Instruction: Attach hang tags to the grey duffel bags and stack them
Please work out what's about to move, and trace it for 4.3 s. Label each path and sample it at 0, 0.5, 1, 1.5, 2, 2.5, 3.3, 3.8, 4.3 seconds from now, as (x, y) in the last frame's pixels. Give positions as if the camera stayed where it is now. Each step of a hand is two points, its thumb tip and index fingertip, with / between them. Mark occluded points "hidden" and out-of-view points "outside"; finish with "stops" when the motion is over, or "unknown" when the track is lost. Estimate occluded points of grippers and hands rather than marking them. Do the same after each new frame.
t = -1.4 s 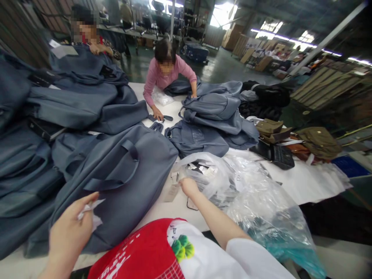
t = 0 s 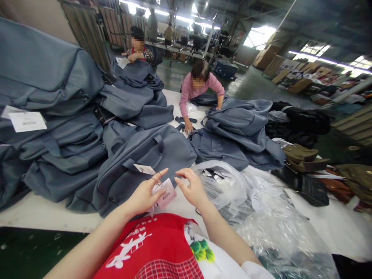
black and white hang tags: (163, 191) (158, 195) (154, 198) (160, 181) (164, 174) (156, 185) (142, 213) (131, 214) (130, 214)
crumpled white tissue: (152, 208) (149, 215) (146, 222) (144, 212) (146, 198) (140, 207) (120, 222) (112, 222) (113, 203)
left hand: (164, 191)/(167, 172) (163, 205)/(172, 197) (162, 205)/(165, 198) (158, 199)/(159, 196) (152, 198)/(154, 198) (154, 194)/(155, 193) (150, 206)/(156, 195) (138, 209)/(145, 200) (126, 194)/(130, 183)
right hand: (176, 179)/(174, 178) (160, 188)/(157, 186) (158, 181)/(158, 187) (173, 166)/(174, 172) (176, 165)/(181, 174) (170, 172)/(176, 171) (166, 177)/(164, 178) (162, 185)/(157, 184) (138, 206)/(148, 209)

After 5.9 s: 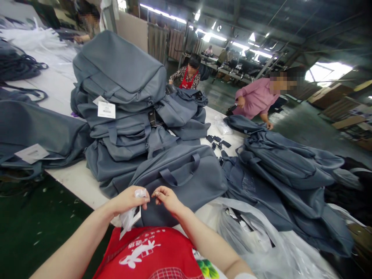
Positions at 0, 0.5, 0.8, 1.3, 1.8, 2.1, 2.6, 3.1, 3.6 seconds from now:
grey duffel bag: (177, 180) (175, 187) (177, 187) (179, 188) (178, 190) (179, 188) (180, 190) stops
black and white hang tags: (134, 217) (146, 180) (149, 178) (157, 190) (157, 189) (159, 189) (164, 188) (169, 185) (177, 188)
crumpled white tissue: (129, 214) (142, 178) (149, 172) (156, 188) (151, 183) (157, 180) (158, 189) (159, 179) (161, 195)
left hand: (150, 200)/(149, 202) (154, 162)/(152, 167) (158, 163)/(159, 166) (165, 169)/(167, 165) (162, 169)/(163, 167) (161, 169)/(160, 171) (159, 173)/(160, 172) (162, 175)/(163, 173) (166, 177)/(168, 180)
right hand: (154, 193)/(153, 195) (168, 161)/(164, 154) (162, 163)/(157, 163) (171, 160)/(171, 162) (178, 184)/(173, 187) (162, 233)/(158, 196) (163, 226)/(165, 194) (151, 241)/(157, 197) (162, 215)/(165, 191)

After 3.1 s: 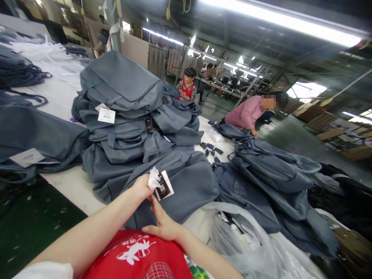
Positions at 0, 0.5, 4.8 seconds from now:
crumpled white tissue: (153, 179) (154, 193) hidden
right hand: (143, 235)/(150, 194) (155, 214)/(158, 191) unknown

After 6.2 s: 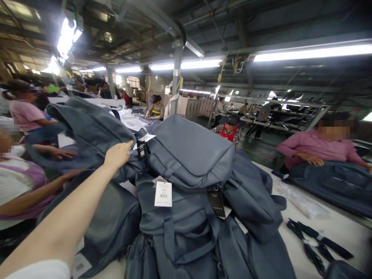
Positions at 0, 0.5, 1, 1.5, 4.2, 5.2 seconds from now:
grey duffel bag: (96, 136) (114, 158) hidden hidden hidden hidden
black and white hang tags: (143, 145) (134, 163) hidden hidden hidden hidden
crumpled white tissue: (130, 149) (123, 182) outside hidden hidden hidden
left hand: (132, 152)/(134, 143) (130, 169)/(125, 163) outside unknown

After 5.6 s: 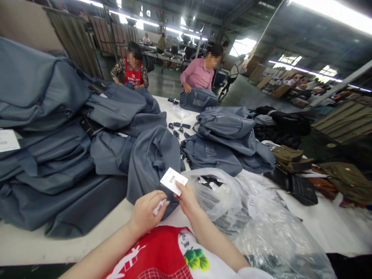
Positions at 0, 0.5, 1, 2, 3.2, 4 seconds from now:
black and white hang tags: (174, 181) (156, 189) (157, 205) (154, 197) (156, 202) (140, 219)
crumpled white tissue: (159, 207) (140, 208) (151, 210) (131, 224) (150, 201) (138, 208)
left hand: (165, 201)/(167, 195) (154, 186)/(156, 186) (155, 203)/(164, 202) (149, 198)/(153, 196) (152, 195)/(155, 184) (153, 207)/(151, 206)
right hand: (175, 182)/(173, 180) (174, 186)/(161, 200) (164, 198)/(159, 212) (169, 204)/(164, 203) (159, 204)/(161, 209) (157, 198)/(160, 200)

